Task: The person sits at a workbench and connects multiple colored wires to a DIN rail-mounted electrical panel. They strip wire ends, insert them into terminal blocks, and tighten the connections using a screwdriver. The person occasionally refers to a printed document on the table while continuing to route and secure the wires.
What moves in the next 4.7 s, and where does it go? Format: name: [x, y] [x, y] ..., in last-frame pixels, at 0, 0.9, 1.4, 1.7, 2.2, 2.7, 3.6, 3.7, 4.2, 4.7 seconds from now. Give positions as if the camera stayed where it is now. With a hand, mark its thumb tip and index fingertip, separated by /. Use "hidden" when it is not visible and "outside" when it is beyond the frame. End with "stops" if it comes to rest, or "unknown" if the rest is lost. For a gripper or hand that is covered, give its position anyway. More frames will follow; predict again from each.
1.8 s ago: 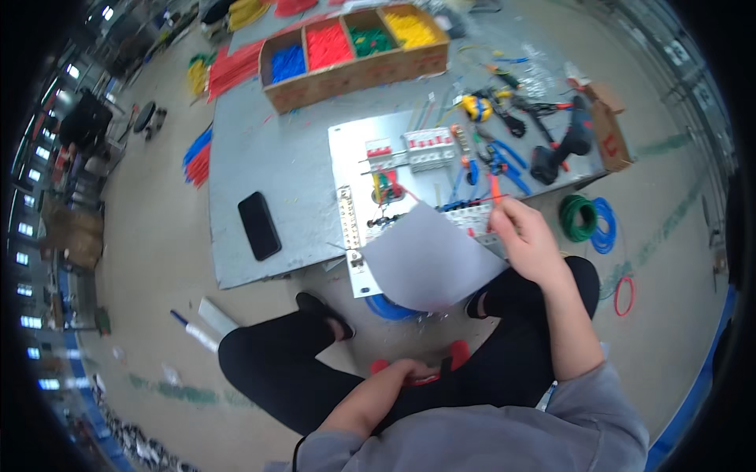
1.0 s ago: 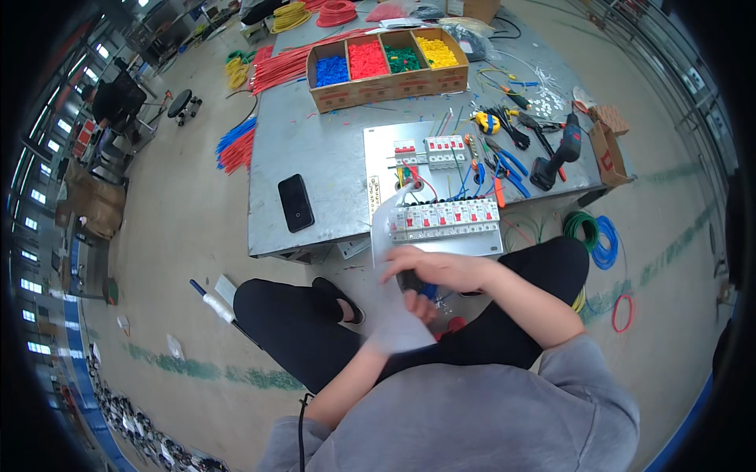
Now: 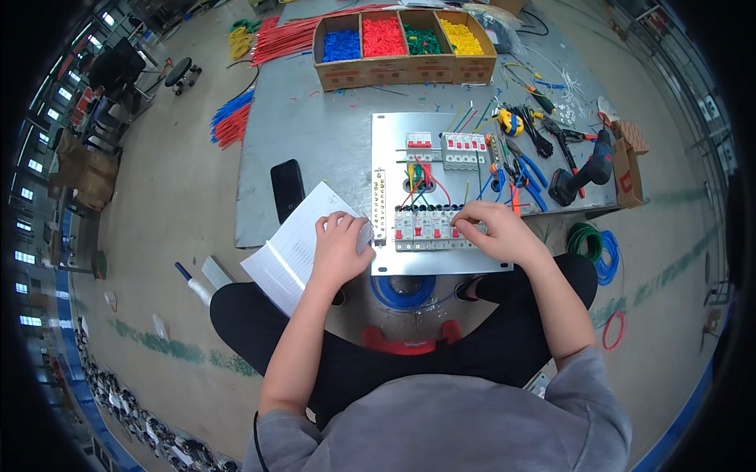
laminated printed sheet: [302, 248] [301, 246] [300, 256] [292, 254] [300, 231] [307, 227] [344, 145] [349, 141] [372, 220] [392, 253]
metal panel with circuit breakers: [439, 189] [442, 194] [444, 194] [451, 198] [454, 198] [445, 201] [399, 224] stops
left hand: [368, 244]/[363, 222] [362, 233]/[364, 211] [375, 221]/[364, 216] [363, 221]/[355, 216] [360, 202]/[361, 188] [290, 283]/[285, 272] [380, 207]/[377, 199] [383, 206]/[379, 196] [385, 202]/[388, 196] [399, 212]/[400, 204]
right hand: [461, 227]/[459, 222] [424, 283]/[426, 277] [430, 284]/[429, 273] [435, 287]/[433, 272] [438, 286]/[441, 272] [429, 276]/[425, 264] [395, 185]/[401, 181] [397, 187]/[400, 181] [397, 198]/[394, 188] [404, 187]/[405, 184]

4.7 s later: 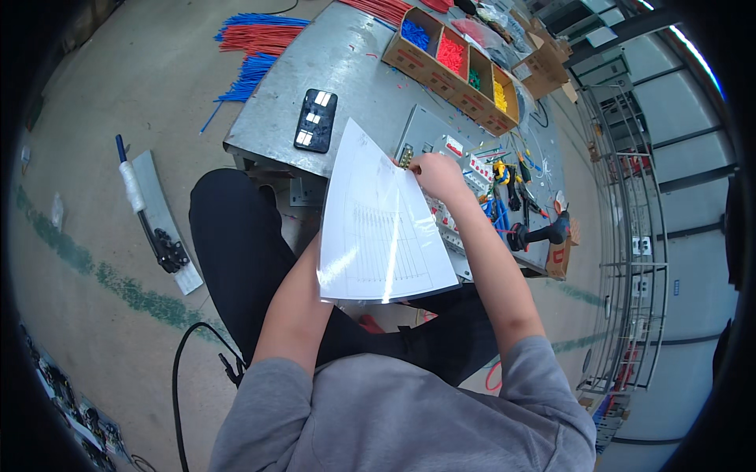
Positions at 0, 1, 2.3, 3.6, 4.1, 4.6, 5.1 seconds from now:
laminated printed sheet: [376, 227] [398, 111] [405, 83] stops
metal panel with circuit breakers: [451, 201] [451, 201] [451, 198] [420, 174] [427, 174] [428, 174] [437, 173]
red wire: hidden hidden hidden hidden hidden [476, 201] [498, 195]
left hand: [398, 194]/[395, 188] [409, 139]/[399, 139] [399, 173]/[397, 158] [336, 168]/[323, 168] [360, 175]/[342, 171] [368, 175]/[348, 171] [392, 174]/[392, 170]
right hand: [415, 175]/[413, 173] [424, 153]/[425, 154] [489, 246]/[482, 262] [449, 231]/[441, 237] [454, 250]/[459, 255] [482, 209]/[480, 205] [509, 196]/[509, 193]

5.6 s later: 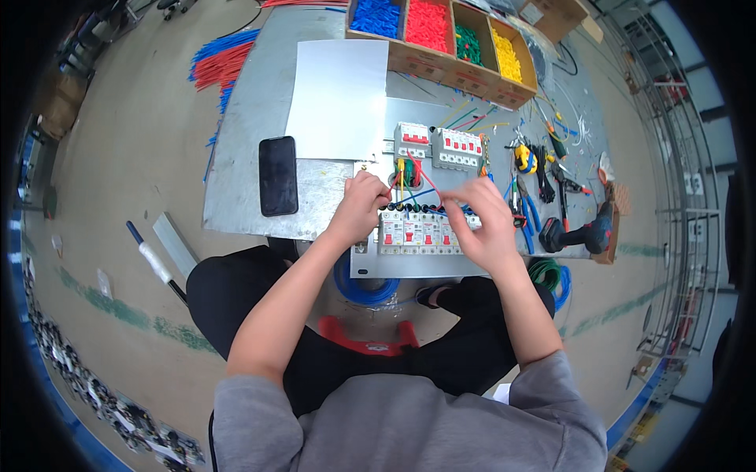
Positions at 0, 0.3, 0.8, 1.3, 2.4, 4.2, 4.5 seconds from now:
blue wire: [416, 196] [416, 196] [416, 196] [416, 196] [416, 196] [408, 177] [403, 165]
right hand: [447, 206]/[446, 197] [404, 174]/[409, 174] [408, 184]/[412, 181] [396, 161]/[397, 160] [394, 157]/[396, 155] [406, 182]/[407, 178] [404, 157]/[406, 158]

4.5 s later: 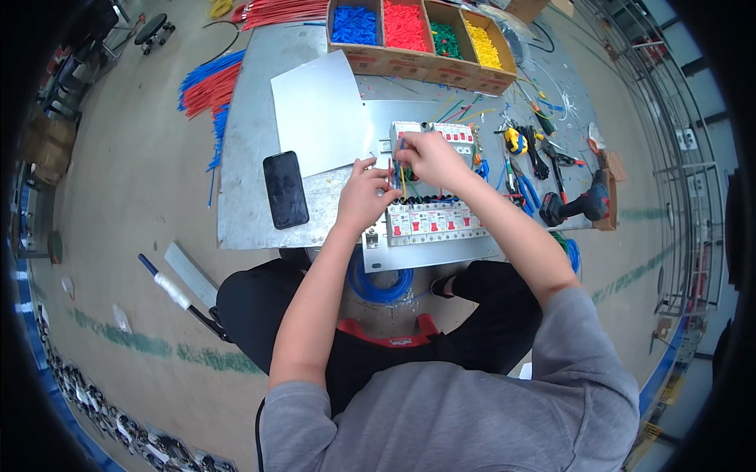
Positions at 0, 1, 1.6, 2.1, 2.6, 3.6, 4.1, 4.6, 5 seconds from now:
blue wire: [402, 163] [401, 166] [398, 161] [405, 164] [409, 174] [402, 187] [406, 178] stops
right hand: [401, 155]/[403, 156] [400, 188]/[404, 173] [399, 161]/[403, 152] [408, 167]/[411, 166] [407, 158]/[408, 159] [421, 190]/[421, 188] [417, 175]/[416, 170] [409, 167]/[409, 164] [411, 171]/[411, 168]

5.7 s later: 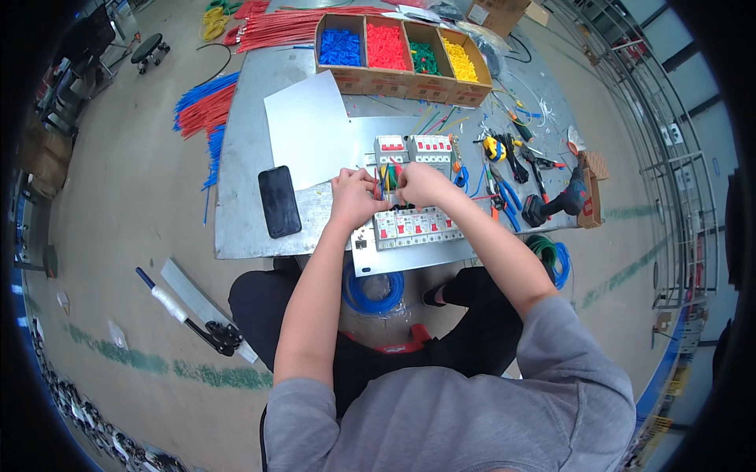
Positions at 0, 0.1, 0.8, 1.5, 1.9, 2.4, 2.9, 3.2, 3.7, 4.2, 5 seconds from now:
red wire: hidden hidden [417, 189] [417, 189] [417, 189] [417, 189] [417, 189] [406, 176] [428, 192] [428, 183] [428, 172]
left hand: [389, 209]/[375, 202] [388, 209]/[374, 202] [372, 202]/[368, 181] [388, 191]/[386, 193] [394, 174]/[386, 176] [397, 180]/[393, 181] [385, 204]/[352, 178] [394, 197]/[383, 188] [429, 215]/[418, 202] [426, 200]/[423, 198] [418, 190]/[412, 187]
right hand: [399, 197]/[407, 201] [404, 197]/[410, 200] [449, 174]/[443, 181] [392, 256]/[396, 220] [401, 246]/[399, 217] [404, 236]/[399, 218] [424, 165]/[416, 157] [404, 175]/[405, 176] [427, 171]/[423, 176] [433, 179]/[429, 175] [442, 203]/[438, 193]

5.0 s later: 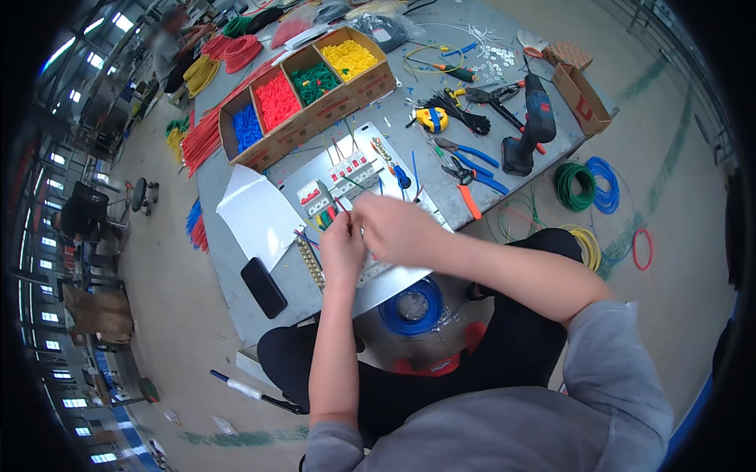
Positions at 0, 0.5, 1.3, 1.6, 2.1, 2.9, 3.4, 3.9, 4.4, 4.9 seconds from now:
red wire: [417, 193] [417, 193] [417, 193] [417, 193] [417, 193] [411, 183] [407, 180] [394, 184] stops
left hand: [359, 221]/[355, 220] [341, 209]/[342, 209] [351, 213]/[336, 206] [346, 209]/[337, 204] [328, 193]/[314, 189] [427, 253]/[409, 219] [428, 260]/[414, 228] stops
right hand: [365, 232]/[358, 223] [391, 274]/[380, 253] [388, 264]/[378, 249] [389, 261]/[377, 244] [397, 246]/[396, 242] [415, 194]/[412, 192] [413, 190]/[412, 185] [404, 184]/[403, 182] [403, 171]/[402, 163] [419, 195]/[417, 190]

